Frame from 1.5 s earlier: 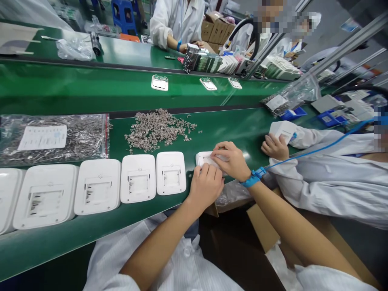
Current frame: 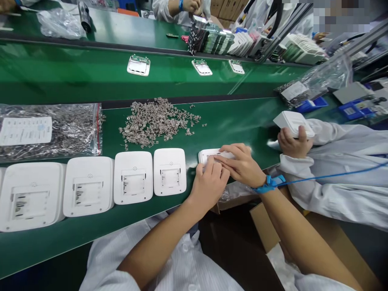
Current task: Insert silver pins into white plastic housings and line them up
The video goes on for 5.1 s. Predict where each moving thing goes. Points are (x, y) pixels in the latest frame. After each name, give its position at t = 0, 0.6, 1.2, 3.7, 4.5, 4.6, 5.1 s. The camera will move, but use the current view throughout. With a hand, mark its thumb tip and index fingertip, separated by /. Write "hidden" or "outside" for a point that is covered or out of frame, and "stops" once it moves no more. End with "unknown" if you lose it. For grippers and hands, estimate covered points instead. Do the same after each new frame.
white plastic housing: (213, 160) (213, 159) (212, 161) hidden (235, 145) (240, 149) (244, 147)
small silver pin: hidden hidden hidden hidden (197, 107) (200, 121) (240, 122)
right hand: (223, 162)/(213, 158) (221, 163)/(214, 158) (217, 157)/(215, 156) unknown

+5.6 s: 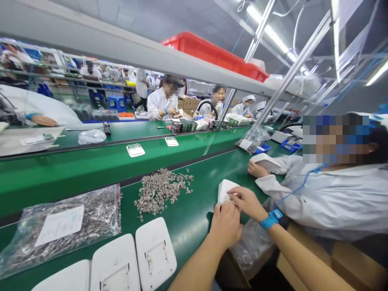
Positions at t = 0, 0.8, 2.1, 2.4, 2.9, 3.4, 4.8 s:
white plastic housing: (227, 193) (240, 219) (223, 211) (224, 211) (224, 210) (224, 210) hidden
left hand: (243, 225)/(237, 209) (228, 213)/(223, 210) (215, 203)/(215, 202) (217, 202)/(215, 202) (217, 203)/(215, 204) (217, 203)/(215, 204) (192, 255)/(193, 259)

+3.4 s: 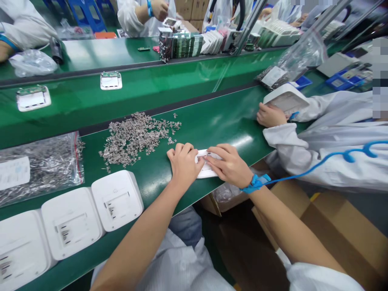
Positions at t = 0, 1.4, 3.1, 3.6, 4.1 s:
tangled silver pins: hidden hidden (178, 109) (177, 106) (160, 117)
left hand: (200, 156)/(198, 157) (159, 205)/(157, 209) unknown
right hand: (210, 163)/(202, 160) (201, 165)/(200, 163) (179, 110)/(180, 112) (177, 110)/(176, 103) (171, 118)/(167, 111)

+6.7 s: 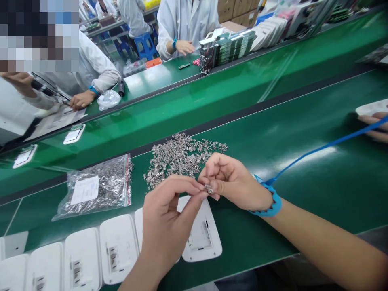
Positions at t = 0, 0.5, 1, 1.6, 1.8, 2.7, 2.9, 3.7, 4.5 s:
tangled silver pins: (208, 189) (204, 193) (199, 187) (196, 182) (198, 179) (201, 180) (199, 178) (202, 173) (200, 180)
left hand: (205, 193)/(203, 196) (206, 193)/(194, 194) (204, 192)/(196, 185) (191, 189)/(193, 185) (189, 192)/(194, 192) (193, 188)/(203, 195) (191, 183)/(196, 190) (196, 190)/(203, 197) (193, 182)/(191, 189)
right hand: (209, 187)/(211, 176) (206, 193)/(197, 192) (201, 186)/(194, 179) (204, 182)/(201, 174) (203, 185)/(204, 172) (204, 179)/(199, 175) (207, 178)/(199, 176) (205, 172)/(211, 168) (205, 185)/(208, 198)

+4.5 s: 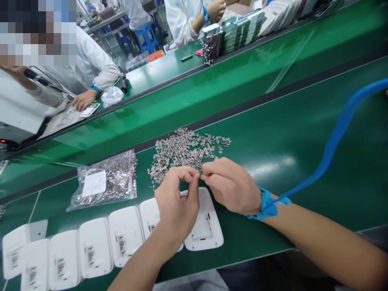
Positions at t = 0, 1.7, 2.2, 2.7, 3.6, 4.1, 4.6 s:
left hand: (195, 176)/(192, 183) (188, 228)/(180, 240) (174, 230)/(165, 238) (204, 269)/(199, 281) outside outside outside

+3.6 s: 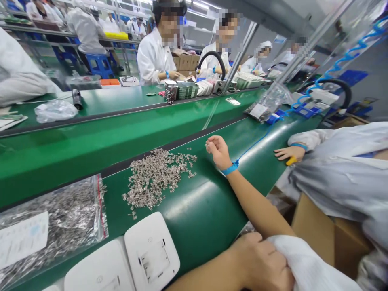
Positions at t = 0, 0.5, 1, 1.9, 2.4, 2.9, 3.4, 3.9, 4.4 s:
tangled silver pins: hidden hidden (196, 153) (197, 156) (201, 152) (204, 154) (188, 151) (175, 158) (160, 161)
left hand: (286, 282)/(275, 279) (286, 284)/(273, 275) (286, 284)/(273, 276) (286, 285)/(273, 275) (289, 286)/(278, 278) (186, 174)/(185, 153) (186, 167)/(186, 157) (169, 173)/(173, 159) (148, 159)/(146, 153)
right hand: (209, 142)/(209, 141) (228, 135)/(231, 134) (200, 152)/(197, 153) (200, 157)/(199, 157) (203, 151)/(205, 150) (203, 136)/(208, 133) unknown

